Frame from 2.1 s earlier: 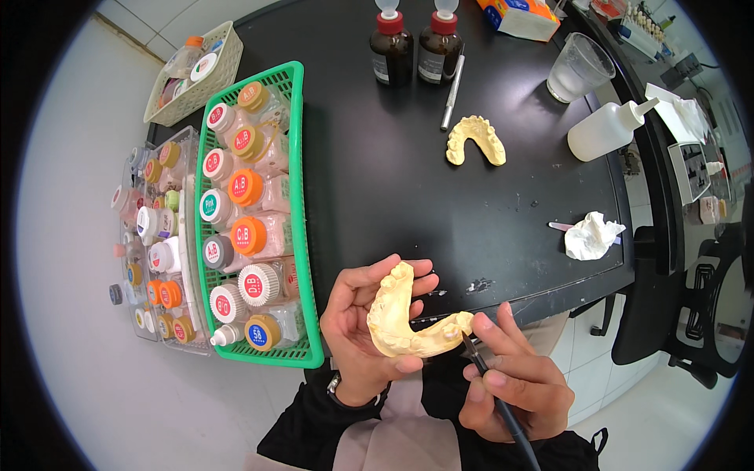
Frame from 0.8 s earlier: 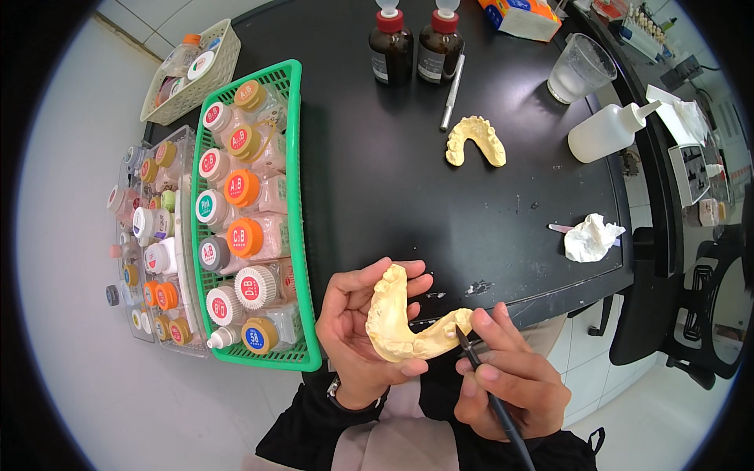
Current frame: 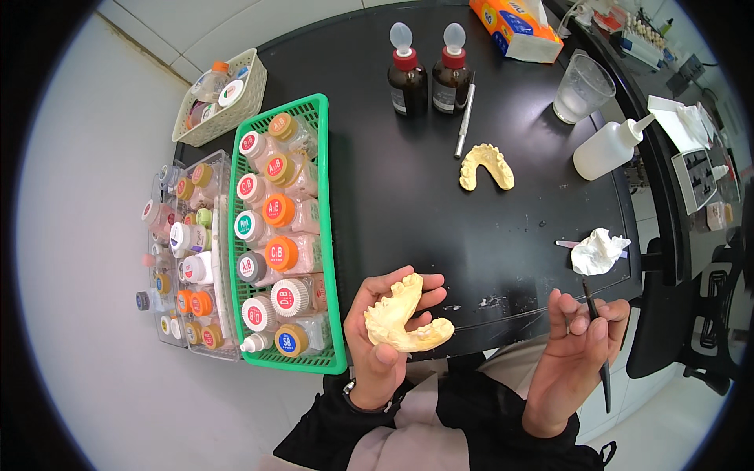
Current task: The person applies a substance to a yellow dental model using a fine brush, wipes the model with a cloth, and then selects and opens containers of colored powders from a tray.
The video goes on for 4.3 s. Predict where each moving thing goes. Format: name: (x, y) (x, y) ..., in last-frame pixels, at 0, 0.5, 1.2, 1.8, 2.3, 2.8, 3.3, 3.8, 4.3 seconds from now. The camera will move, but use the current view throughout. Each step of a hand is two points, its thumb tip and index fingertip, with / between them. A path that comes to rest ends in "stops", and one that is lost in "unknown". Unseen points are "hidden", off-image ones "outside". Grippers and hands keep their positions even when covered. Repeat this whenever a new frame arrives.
yellow dental model: (395, 327) (406, 324) (415, 320) (419, 321) (419, 323) (414, 325) (409, 323) (410, 323) (411, 341)
fine brush with dark handle: (598, 341) (628, 296) (598, 307) (602, 265) (567, 334) (568, 333) (569, 337) (574, 315) (522, 405)
left hand: (387, 358)/(403, 268) (422, 349)/(389, 260) (449, 338)/(366, 261) (452, 342)/(369, 260) (453, 346)/(373, 260) (449, 351)/(367, 259) (427, 355)/(381, 258) (429, 352)/(389, 258) (426, 384)/(399, 269)
right hand: (604, 319)/(601, 310) (615, 270)/(617, 253) (551, 286)/(556, 285) (570, 236)/(570, 239) (505, 317)/(518, 311) (508, 315)/(519, 312) (512, 318)/(523, 316) (540, 312)/(550, 311) (491, 400)/(524, 381)

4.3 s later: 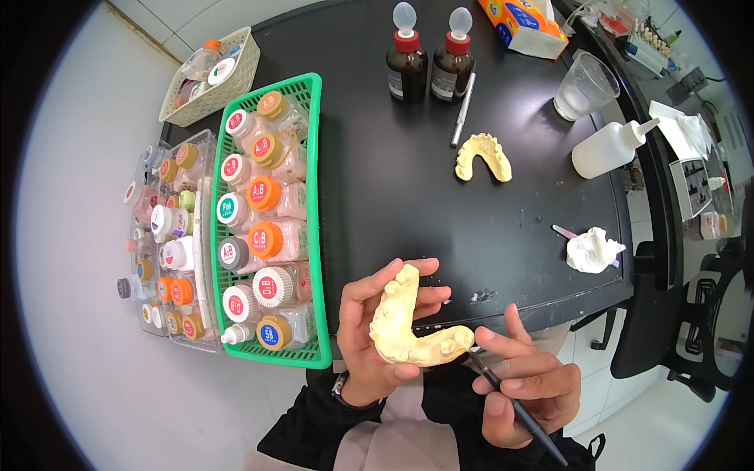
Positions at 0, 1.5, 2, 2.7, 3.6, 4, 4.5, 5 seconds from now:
yellow dental model: (402, 337) hidden (412, 364) (419, 366) (419, 367) (444, 362) stops
fine brush with dark handle: (517, 407) (525, 430) (527, 426) (543, 417) (543, 416) (569, 382) (561, 387) (561, 387)
right hand: (485, 402)/(520, 382) (500, 417)/(523, 404) (499, 416)/(524, 402) (512, 404)/(537, 396) (516, 401)/(542, 394) (539, 368)/(558, 358) (523, 368)/(540, 363) (520, 369)/(540, 363)

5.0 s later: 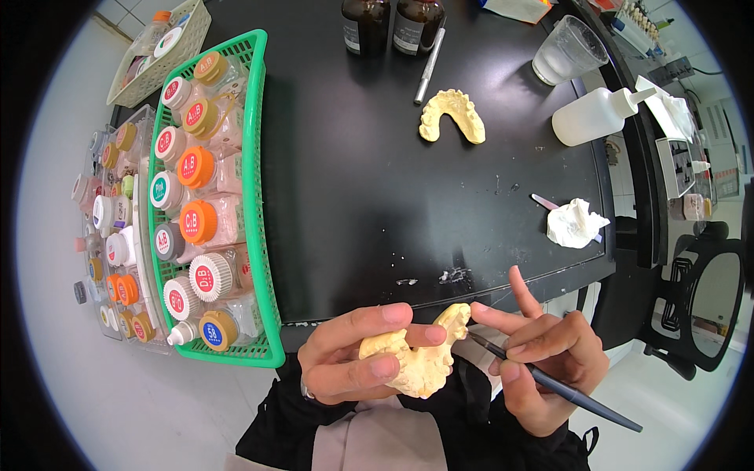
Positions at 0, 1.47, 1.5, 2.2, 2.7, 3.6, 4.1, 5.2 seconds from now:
yellow dental model: (417, 360) (416, 360) (416, 360) (416, 359) (416, 362) (435, 402) (461, 398) (442, 388)
fine brush with dark handle: (553, 384) (558, 376) (558, 377) (560, 377) (572, 367) (498, 422) (518, 417) (558, 384)
left hand: (427, 373)/(378, 360) (428, 370)/(380, 361) (428, 370)/(380, 361) (425, 369)/(377, 363) (424, 369)/(375, 365) (472, 378)/(392, 402) (465, 411)/(404, 416) (440, 367)/(448, 340)
right hand: (504, 364)/(526, 355) (518, 357)/(534, 348) (517, 358)/(534, 348) (514, 359)/(532, 349) (547, 346)/(551, 337) (420, 420)/(492, 327) (442, 415)/(511, 324) (514, 394)/(523, 303)

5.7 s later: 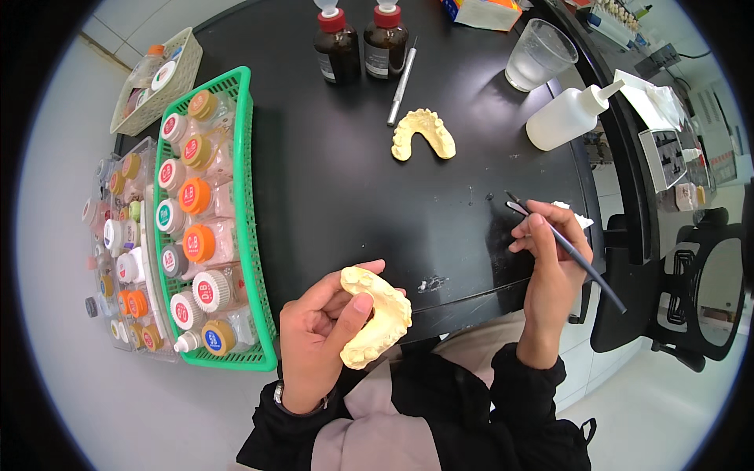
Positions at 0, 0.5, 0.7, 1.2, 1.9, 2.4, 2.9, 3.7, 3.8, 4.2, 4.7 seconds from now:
fine brush with dark handle: (568, 248) (560, 244) (569, 258) (525, 311) (521, 314) (520, 317) (524, 315) (462, 340) (456, 343) (441, 348) (443, 347)
left hand: (369, 294)/(376, 266) (364, 287)/(367, 258) (361, 288)/(363, 256) (362, 293)/(361, 257) (363, 292)/(362, 256) (366, 292)/(365, 257) (368, 293)/(366, 258) (378, 299)/(376, 258) stops
right hand: (536, 217)/(535, 207) (524, 211)/(524, 214) (541, 233)/(540, 233) (456, 298)/(468, 292) (454, 299)/(467, 294) (454, 300)/(466, 295) (454, 298)/(467, 294) (418, 332)/(448, 307) (411, 331)/(433, 308) (412, 327)/(421, 315) (407, 328)/(416, 311)

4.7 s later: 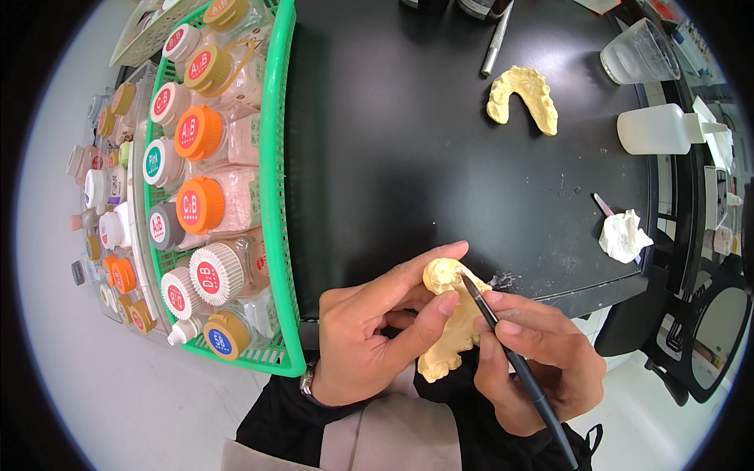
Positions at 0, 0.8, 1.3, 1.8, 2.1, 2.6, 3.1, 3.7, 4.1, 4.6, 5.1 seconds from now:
fine brush with dark handle: (522, 370) (518, 370) (524, 371) (526, 372) (524, 372) (528, 373) (526, 371) (523, 371) (527, 371) (550, 360) (595, 333)
right hand: (475, 336)/(503, 326) (473, 338)/(503, 328) (475, 338)/(507, 329) (474, 343)/(507, 331) (473, 341)/(508, 330) (474, 345)/(511, 330) (476, 341)/(507, 330) (473, 343)/(505, 330) (475, 344)/(508, 329) (493, 346)/(538, 325) (565, 303)/(585, 296)

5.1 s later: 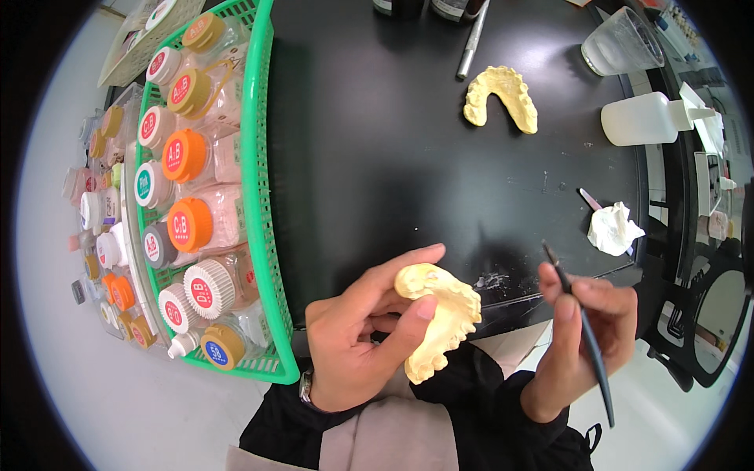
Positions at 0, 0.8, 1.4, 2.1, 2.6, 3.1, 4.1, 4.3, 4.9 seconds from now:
yellow dental model: (449, 317) (431, 301) stops
fine brush with dark handle: (586, 330) (549, 350) (504, 364) (484, 369) (486, 369) (487, 370) (494, 371) stops
left hand: (430, 303)/(425, 247) (413, 298)/(380, 268) (427, 301)/(395, 270) (431, 310)/(396, 275) (431, 310)/(396, 276) (432, 309)/(396, 275) (430, 306)/(400, 270) stops
right hand: (553, 301)/(574, 293) (499, 318)/(518, 312) (450, 349)/(477, 335) (437, 349)/(455, 342) (439, 352)/(456, 345) stops

